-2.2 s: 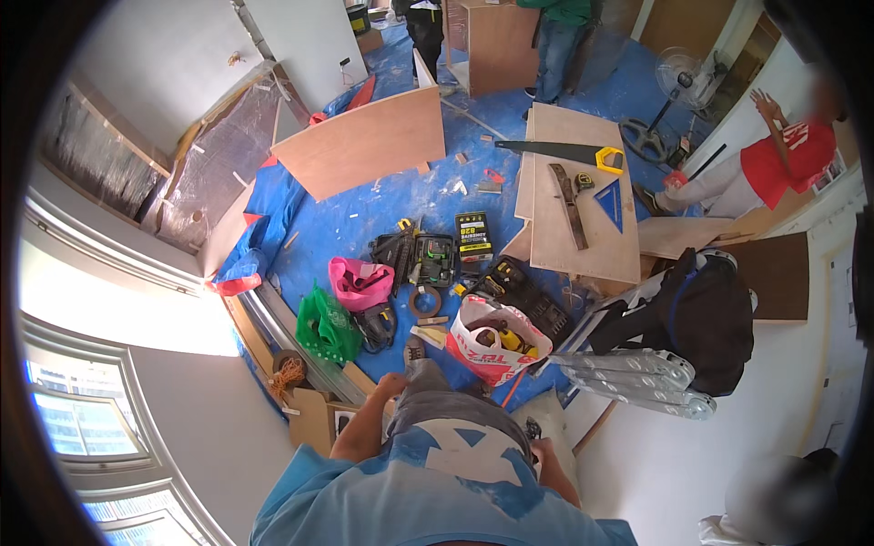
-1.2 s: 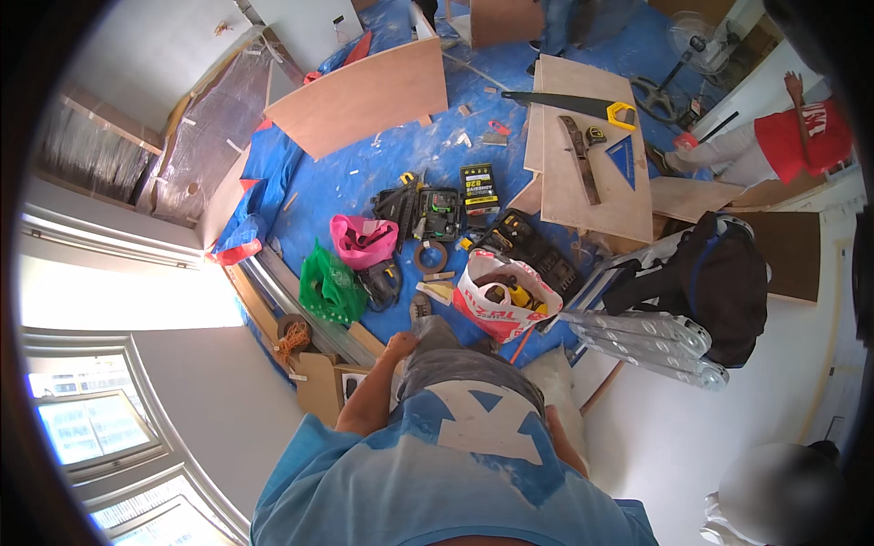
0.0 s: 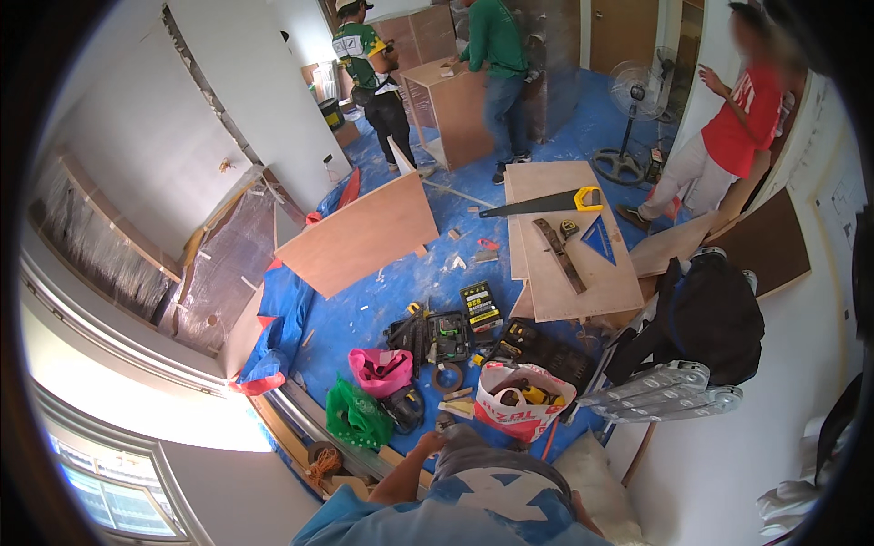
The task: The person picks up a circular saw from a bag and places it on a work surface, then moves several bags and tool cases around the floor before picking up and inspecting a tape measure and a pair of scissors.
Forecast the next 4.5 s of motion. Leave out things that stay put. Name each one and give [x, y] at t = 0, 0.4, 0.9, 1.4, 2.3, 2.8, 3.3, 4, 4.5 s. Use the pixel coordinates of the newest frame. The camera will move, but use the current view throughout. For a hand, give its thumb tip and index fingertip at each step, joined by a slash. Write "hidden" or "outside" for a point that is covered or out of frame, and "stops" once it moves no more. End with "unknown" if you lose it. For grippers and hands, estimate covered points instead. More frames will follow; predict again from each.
grey angle grinder: hidden hidden hidden hidden hidden hidden [557, 478] [507, 476] [508, 489]
left hand: [452, 439]/[448, 442] [434, 285]/[444, 280] outside/[306, 542] outside outside [226, 391]/[247, 376] [406, 428]/[407, 434] [372, 374]/[374, 379] [390, 385]/[392, 386]

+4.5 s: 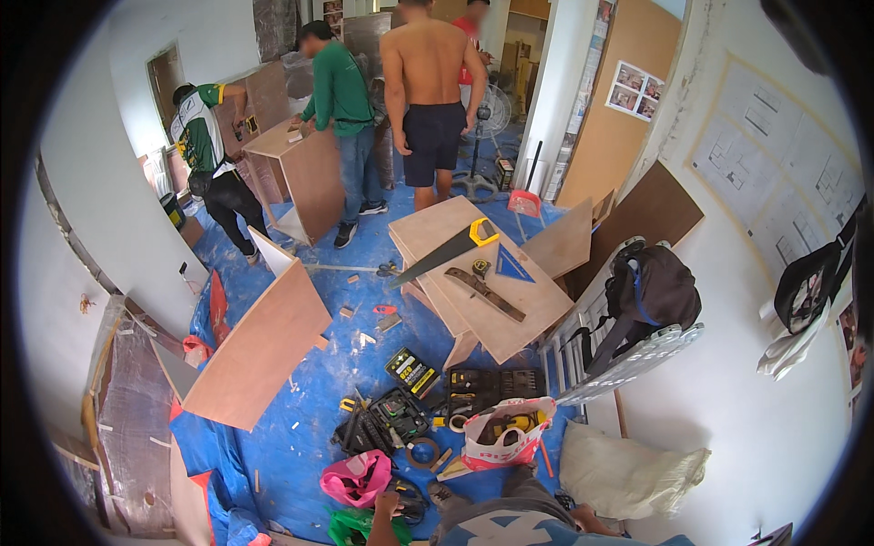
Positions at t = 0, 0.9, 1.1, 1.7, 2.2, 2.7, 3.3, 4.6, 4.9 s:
grey angle grinder: [565, 504] [602, 457] [600, 436] [533, 411] [562, 430] [586, 448] [575, 431] [577, 420] [572, 404]
left hand: [399, 495]/[399, 495] [468, 482]/[468, 488] [521, 452]/[511, 460] [521, 400]/[523, 382] [566, 440]/[558, 410] [599, 457]/[584, 426] [540, 419]/[536, 413] [446, 514]/[445, 517] outside
right hand: [561, 519]/[575, 516] [605, 462]/[608, 460] [598, 442]/[603, 442] [583, 431]/[578, 418] [592, 412]/[575, 406] [600, 456]/[586, 440] [593, 431]/[581, 437] [599, 425]/[582, 426] [588, 404]/[572, 407]

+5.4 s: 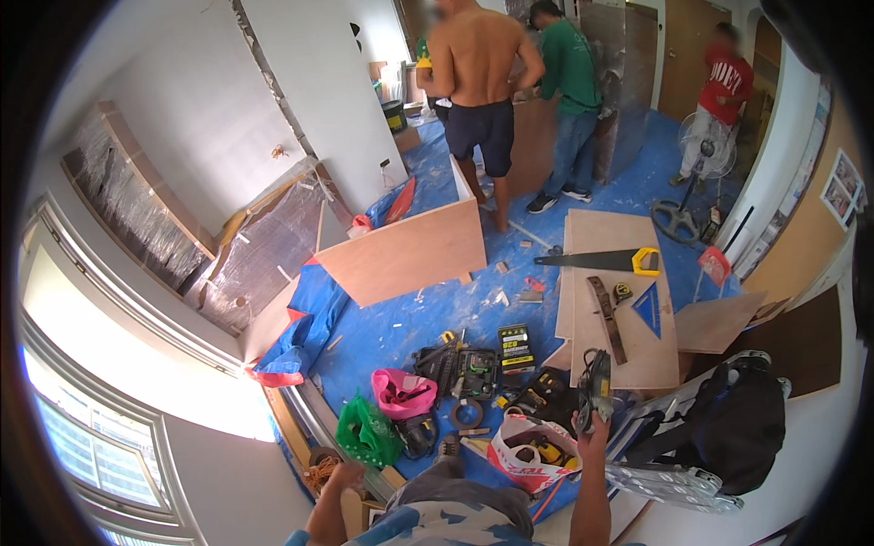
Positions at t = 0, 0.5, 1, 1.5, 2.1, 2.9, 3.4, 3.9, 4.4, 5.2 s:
grey angle grinder: [597, 390] [597, 356] [615, 337] [616, 345] stops
green tote bag: [366, 431] [366, 431] [366, 431] [366, 431] [366, 431] [366, 431] [373, 438] [374, 438] [367, 437] [426, 471]
left hand: [365, 472]/[365, 475] [397, 439]/[397, 443] [400, 465]/[400, 469] [421, 465]/[421, 468] [397, 499]/[397, 496] [376, 478]/[365, 465] [405, 469]/[403, 471] [367, 448]/[362, 452] [359, 454]/[361, 454] [414, 503]/[423, 508]
right hand: [595, 415]/[604, 406] [585, 382]/[603, 379] [611, 362]/[625, 360] [584, 423]/[600, 415] [538, 509]/[541, 511] [459, 477]/[463, 474] [393, 446]/[397, 439] [391, 425]/[395, 417] [400, 440]/[402, 440] [464, 498]/[462, 499]

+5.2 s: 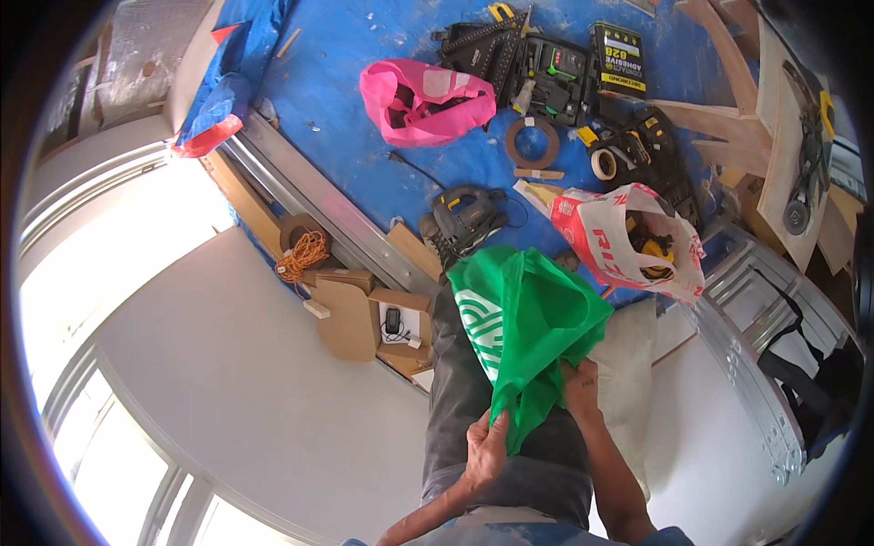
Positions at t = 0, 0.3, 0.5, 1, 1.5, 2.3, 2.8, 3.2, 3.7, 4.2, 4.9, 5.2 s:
green tote bag: [526, 334] [544, 296] [543, 262] [544, 256] [552, 257] [547, 256] [535, 258] stops
grey and yellow corded jigsaw: [463, 221] [463, 221] [463, 221] [463, 221] [485, 213] [473, 228] [450, 281] [518, 539] outside hidden hidden hidden
left hand: [498, 403]/[508, 398] [497, 307]/[511, 314] [505, 265]/[517, 278] [527, 276]/[522, 273] [492, 189]/[503, 169] [467, 227]/[468, 198] [442, 337]/[467, 310] outside outside unknown
right hand: [566, 356]/[560, 352] [589, 298]/[588, 296] [591, 275]/[589, 270] [576, 291]/[577, 284] [530, 321]/[527, 314] [524, 316]/[520, 312] [556, 315]/[526, 316] [664, 514]/[585, 534] unknown

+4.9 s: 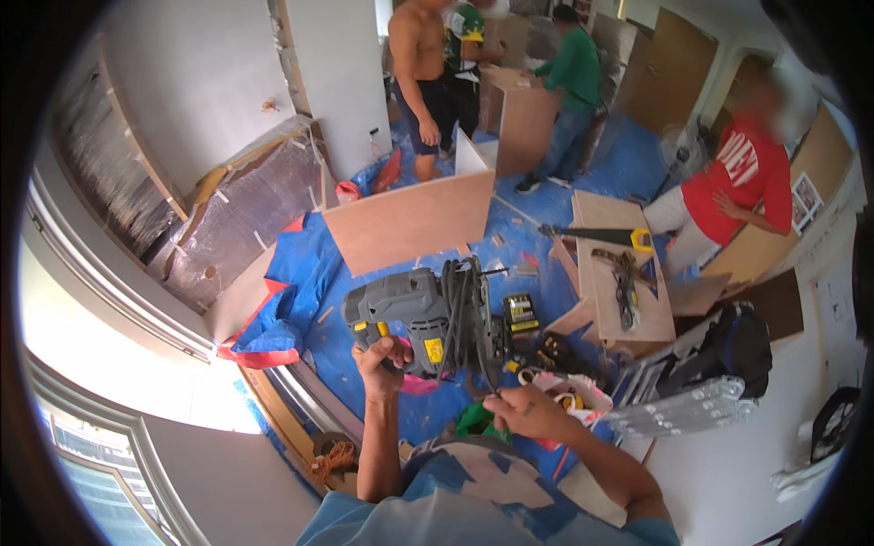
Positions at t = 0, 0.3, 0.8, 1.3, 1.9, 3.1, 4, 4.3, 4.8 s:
grey and yellow corded jigsaw: [421, 321] [446, 356] [517, 395] [516, 366] [540, 333] [529, 340] [518, 298] [528, 366] [534, 333]
left hand: [389, 342]/[391, 333] [399, 366]/[401, 371] [485, 373]/[490, 376] [487, 353]/[501, 351] [500, 321]/[524, 312] [485, 330]/[483, 336] [476, 300]/[480, 304] [495, 343]/[500, 344] [517, 326]/[514, 323]
right hand: [494, 403]/[492, 391] [627, 279]/[596, 284] [640, 277]/[623, 287] [652, 378]/[642, 389] [549, 393]/[537, 378] [595, 329]/[607, 329] [562, 393]/[559, 384] [585, 359]/[584, 354] [616, 342]/[611, 355]

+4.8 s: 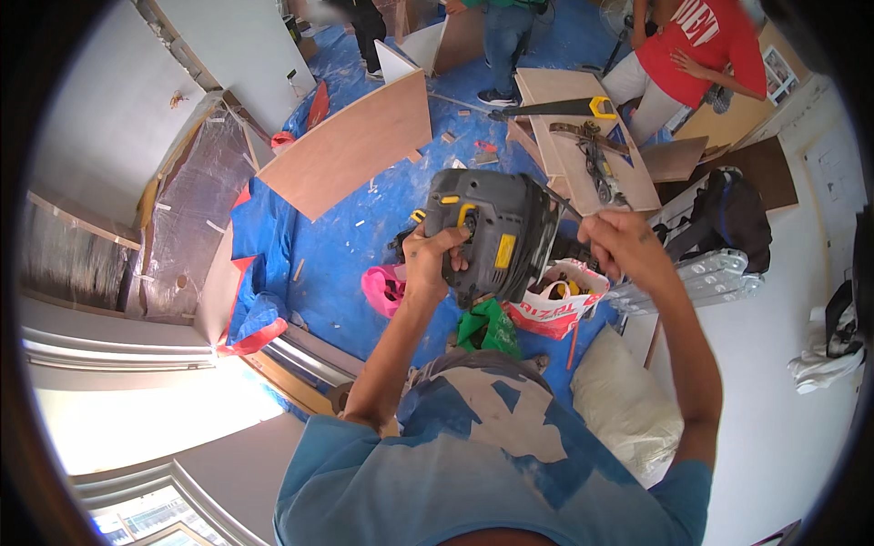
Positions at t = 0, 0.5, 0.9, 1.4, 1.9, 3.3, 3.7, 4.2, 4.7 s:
grey and yellow corded jigsaw: [488, 236] [490, 186] [493, 225] [479, 230] [490, 234] [459, 231] [479, 223] [495, 226] [491, 245]
left hand: [465, 232]/[461, 230] [450, 201]/[448, 212] [443, 235]/[449, 246] [434, 240]/[445, 243] [440, 237]/[457, 238] [420, 229]/[422, 229] [429, 232]/[444, 222] [448, 229]/[459, 225] [455, 245]/[458, 249]
right hand: [588, 230]/[586, 246] [530, 302]/[527, 291] [551, 287]/[552, 280] [592, 270]/[586, 264] [513, 308]/[503, 291] [577, 298]/[570, 293] [531, 280]/[525, 275] [515, 302]/[497, 275] [501, 318]/[484, 296]

